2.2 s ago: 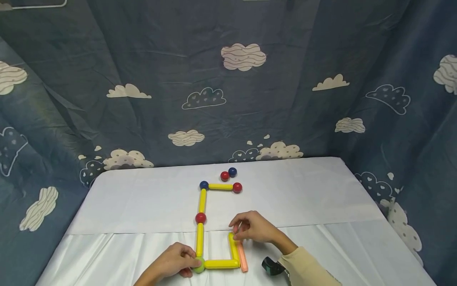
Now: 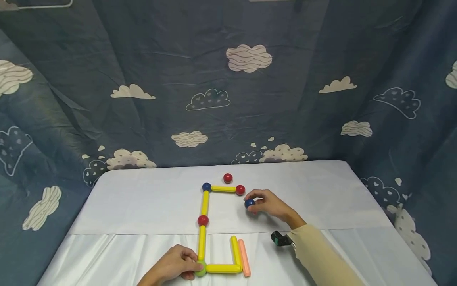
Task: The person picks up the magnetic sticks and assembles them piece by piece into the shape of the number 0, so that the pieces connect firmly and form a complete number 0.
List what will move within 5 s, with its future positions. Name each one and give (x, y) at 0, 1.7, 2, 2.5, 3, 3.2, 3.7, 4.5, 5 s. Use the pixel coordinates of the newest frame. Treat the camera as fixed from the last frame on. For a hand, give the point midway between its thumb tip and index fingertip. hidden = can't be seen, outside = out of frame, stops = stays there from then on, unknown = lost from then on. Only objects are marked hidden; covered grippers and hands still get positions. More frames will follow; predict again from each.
blue magnetic ball: (250, 204) (247, 267) (247, 267) (247, 271) stops
yellow magnetic stick: (236, 251) (236, 251) (236, 251) (236, 250) (241, 248) (242, 247) (255, 243) (257, 229) (253, 224)
orange magnetic stick: (244, 257) (244, 257) (244, 257) (244, 257) (250, 252) (251, 251) (263, 248) (273, 249) (273, 249)
right hand: (251, 202) (252, 268) (251, 265) (241, 243) (243, 241) (245, 240) (258, 236) (263, 226) (257, 214)

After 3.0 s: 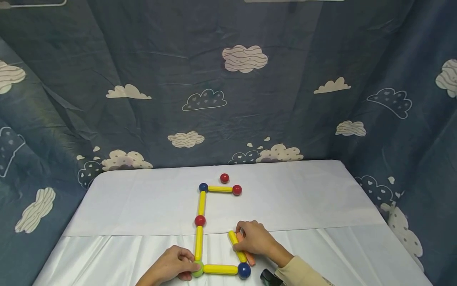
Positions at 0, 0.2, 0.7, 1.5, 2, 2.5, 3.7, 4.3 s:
yellow magnetic stick: (238, 247) (239, 246) (252, 243) (254, 229) (249, 223) (248, 233) (243, 243) (242, 244)
orange magnetic stick: (246, 250) (248, 250) (260, 246) (269, 246) stops
right hand: (240, 241) (242, 240) (254, 235) (260, 225) (253, 213) (250, 222) (243, 234) (244, 229)

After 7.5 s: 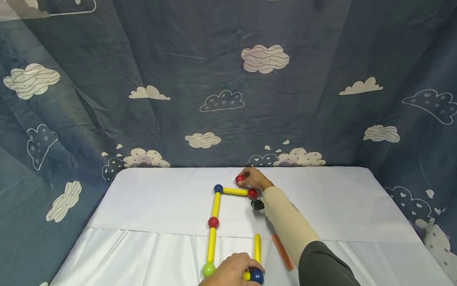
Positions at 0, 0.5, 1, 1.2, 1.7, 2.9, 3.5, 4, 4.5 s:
red magnetic ball: (240, 180) (241, 178) (247, 189) (251, 200) (258, 218) (255, 226) stops
orange magnetic stick: (283, 253) (283, 253) (283, 253) (283, 253) (283, 253) (283, 253) (282, 253) (278, 233) (260, 208)
right hand: (246, 180) (247, 178) (252, 189) (255, 200) (262, 217) (276, 229) (281, 242) (277, 222) (264, 201)

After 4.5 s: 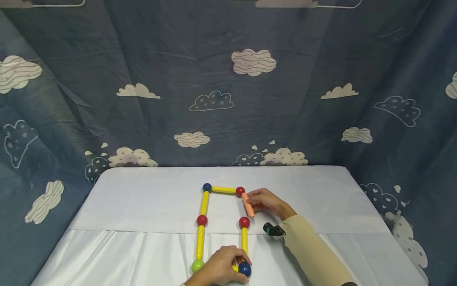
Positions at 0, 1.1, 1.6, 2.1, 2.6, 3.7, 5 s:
orange magnetic stick: (248, 205) (241, 204) (240, 204) (241, 204) (240, 205) (239, 204) hidden
left hand: (256, 270) (255, 270) (256, 265) (220, 252) (211, 252) (212, 262) unknown

